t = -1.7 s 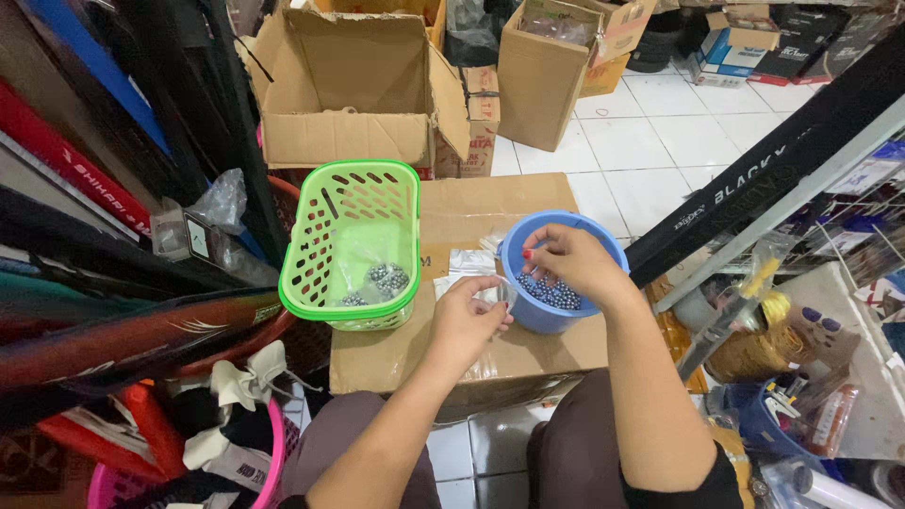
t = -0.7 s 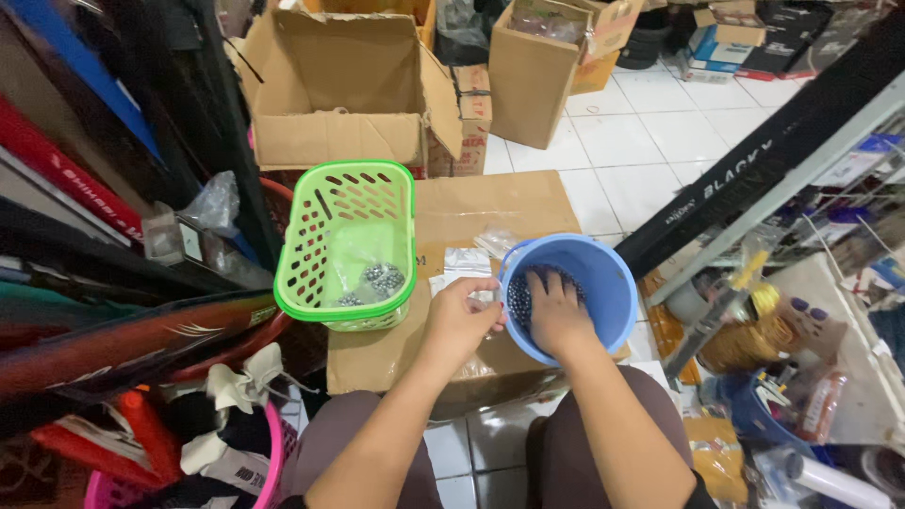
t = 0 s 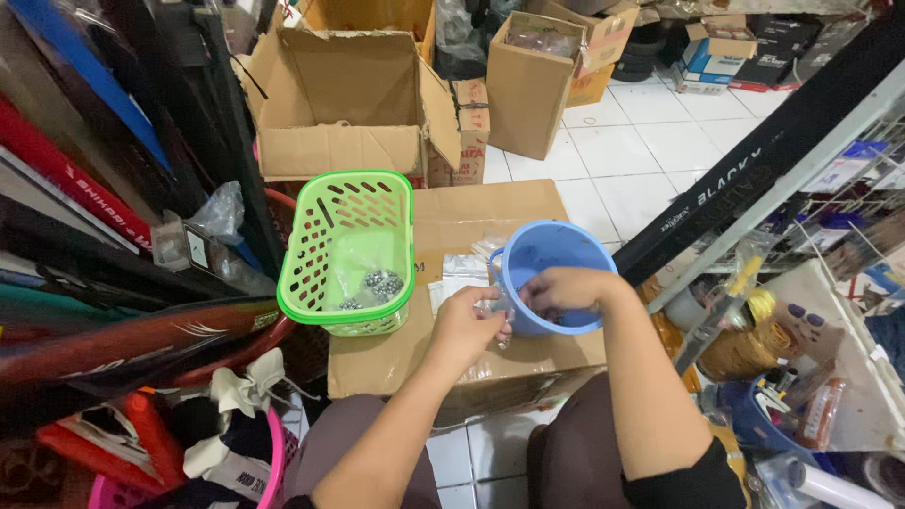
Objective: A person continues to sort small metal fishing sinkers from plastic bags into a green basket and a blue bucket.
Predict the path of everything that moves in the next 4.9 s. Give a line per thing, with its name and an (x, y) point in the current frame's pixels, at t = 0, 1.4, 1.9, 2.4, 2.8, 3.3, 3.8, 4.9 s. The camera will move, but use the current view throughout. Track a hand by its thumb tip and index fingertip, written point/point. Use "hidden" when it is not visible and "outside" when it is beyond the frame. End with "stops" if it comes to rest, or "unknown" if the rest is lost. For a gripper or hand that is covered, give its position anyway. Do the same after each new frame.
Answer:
clear plastic bag of sinkers: (493, 310) (476, 302) (481, 303) (481, 303) (483, 303) stops
handful of metal sinkers: hidden (545, 250) (529, 274) (524, 281) (536, 262) (548, 241) hidden hidden
left hand: (505, 316)/(502, 298) (479, 301)/(478, 283) (483, 304)/(481, 286) stops
right hand: (530, 309)/(524, 313) (542, 231)/(528, 231) (521, 261)/(508, 256) (512, 259)/(495, 254) (499, 278)/(479, 279) (546, 231)/(538, 225) (494, 271)/(492, 288) (497, 272)/(485, 285)

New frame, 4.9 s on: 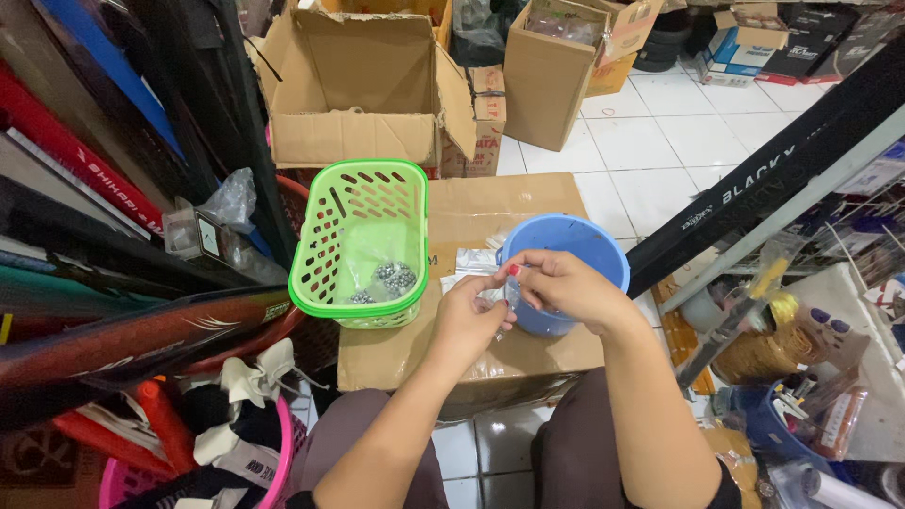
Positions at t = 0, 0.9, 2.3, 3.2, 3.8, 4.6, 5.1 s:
clear plastic bag of sinkers: (505, 298) (506, 298) (518, 279) (519, 303) (516, 304) (535, 281) (479, 266)
left hand: (504, 301)/(503, 282) (502, 303)/(502, 283) (478, 273)/(456, 232) (534, 305)/(532, 290) (537, 307)/(530, 285) (494, 272)/(554, 306) (477, 271)/(496, 278)
right hand: (515, 269)/(502, 283) (528, 265)/(517, 275) (523, 256)/(502, 258) (539, 270)/(526, 239) (515, 281)/(490, 266) (560, 224)/(539, 237) (476, 358)/(465, 359)

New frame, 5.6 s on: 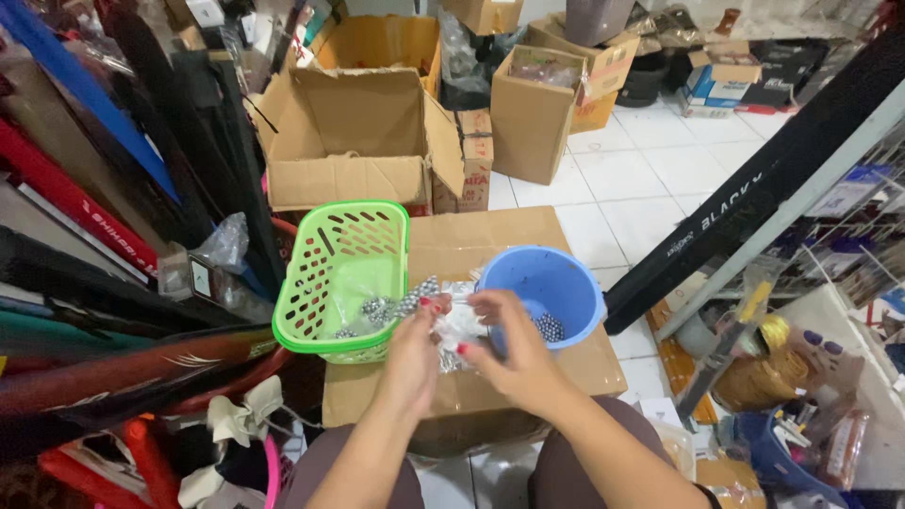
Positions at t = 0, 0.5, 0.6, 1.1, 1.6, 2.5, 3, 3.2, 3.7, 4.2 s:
clear plastic bag of sinkers: (416, 300) (437, 306) (438, 307) (430, 305) (429, 298) (470, 327) (488, 298) (493, 296) (470, 322) (475, 324)
left hand: (430, 303)/(447, 308) (429, 299)/(443, 320) (429, 299)/(440, 324) (433, 310)/(450, 304) (434, 304)/(452, 303) (458, 347)/(456, 339) (466, 348)/(487, 301) (477, 351)/(494, 302) (484, 328)/(472, 315) (476, 322)/(478, 308)
right hand: (461, 343)/(473, 299) (467, 346)/(474, 366) (474, 341)/(476, 364) (479, 329)/(469, 326) (494, 312)/(486, 319) (473, 340)/(480, 342) (498, 311)/(498, 294) (504, 308)/(501, 296) (489, 321)/(484, 315) (492, 324)/(495, 288)

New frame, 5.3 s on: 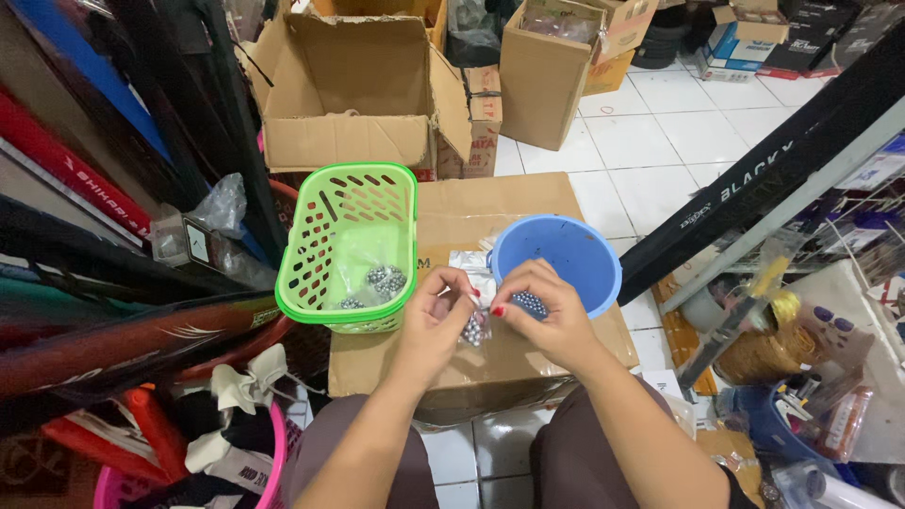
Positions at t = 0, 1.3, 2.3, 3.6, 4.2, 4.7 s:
clear plastic bag of sinkers: (475, 324) (487, 331) (467, 301) (414, 291) (384, 285) (384, 285)
empty clear plastic bag: hidden hidden hidden (468, 296) (485, 274) (515, 241)
left hand: (478, 298)/(473, 292) (499, 308)/(499, 296) (489, 304)/(488, 294) (436, 271)/(441, 259) (465, 289)/(469, 282) (444, 287)/(457, 271)
right hand: (489, 307)/(492, 302) (510, 281)/(509, 282) (532, 268)/(520, 251) (457, 335)/(441, 316) (508, 278)/(507, 246) (588, 235)/(591, 216)

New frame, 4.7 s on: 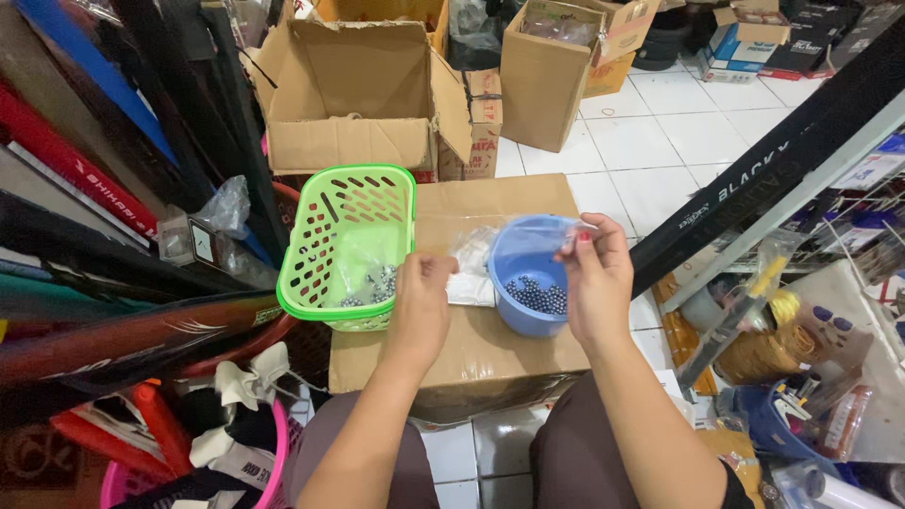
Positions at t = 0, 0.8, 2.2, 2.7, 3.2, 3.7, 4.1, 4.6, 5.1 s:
empty clear plastic bag: (509, 240) (535, 237) (490, 282) (506, 262) (495, 267) (496, 262) (495, 262) (478, 267) (487, 261)
left hand: (440, 286)/(453, 271) (470, 292)/(468, 282) (481, 290)/(474, 283) (487, 299)/(477, 293) (469, 282)/(470, 274) (449, 269)/(455, 255) (451, 271)/(448, 262) (465, 278)/(440, 270) (453, 270)/(451, 263)
right hand: (581, 235)/(584, 216) (552, 249)/(585, 201) (498, 287)/(498, 275) (515, 270)/(517, 260) (522, 267)/(524, 229) (547, 247)/(543, 230) (534, 254)/(536, 217) (515, 275)/(518, 241) (532, 256)/(526, 252)

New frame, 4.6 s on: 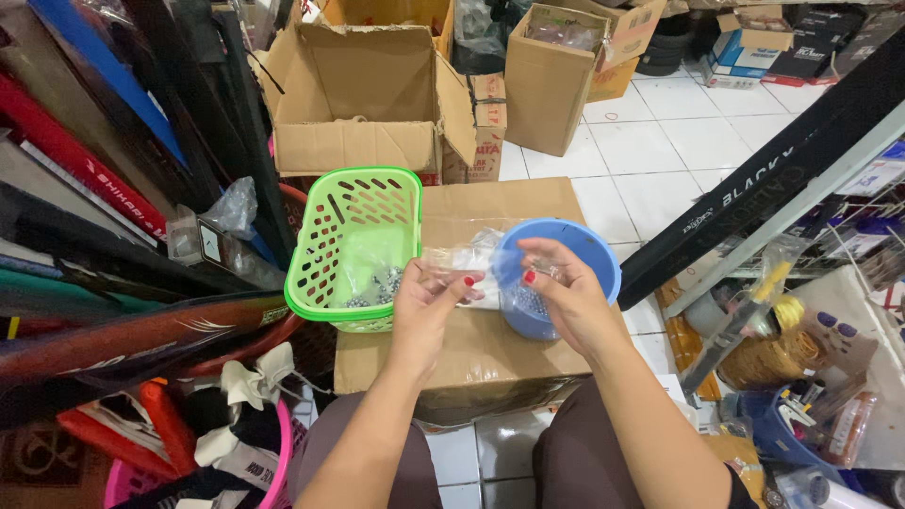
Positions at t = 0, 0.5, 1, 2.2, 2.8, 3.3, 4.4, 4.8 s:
empty clear plastic bag: (485, 269) (494, 262) (493, 263) (487, 283) (490, 275) (489, 286) (504, 281) (475, 285)
left hand: (471, 279)/(446, 271) (460, 271)/(458, 265) (445, 268)/(454, 256) (513, 317)/(493, 285) (487, 297)/(471, 296) (482, 286)/(477, 280) (513, 316)/(502, 301) (463, 290)/(439, 268)
right hand: (521, 276)/(524, 243) (538, 258)/(532, 255) (545, 251)/(541, 246) (496, 293)/(498, 295) (504, 278)/(505, 271) (508, 287)/(492, 285) (520, 275)/(534, 257) (496, 296)/(491, 277)

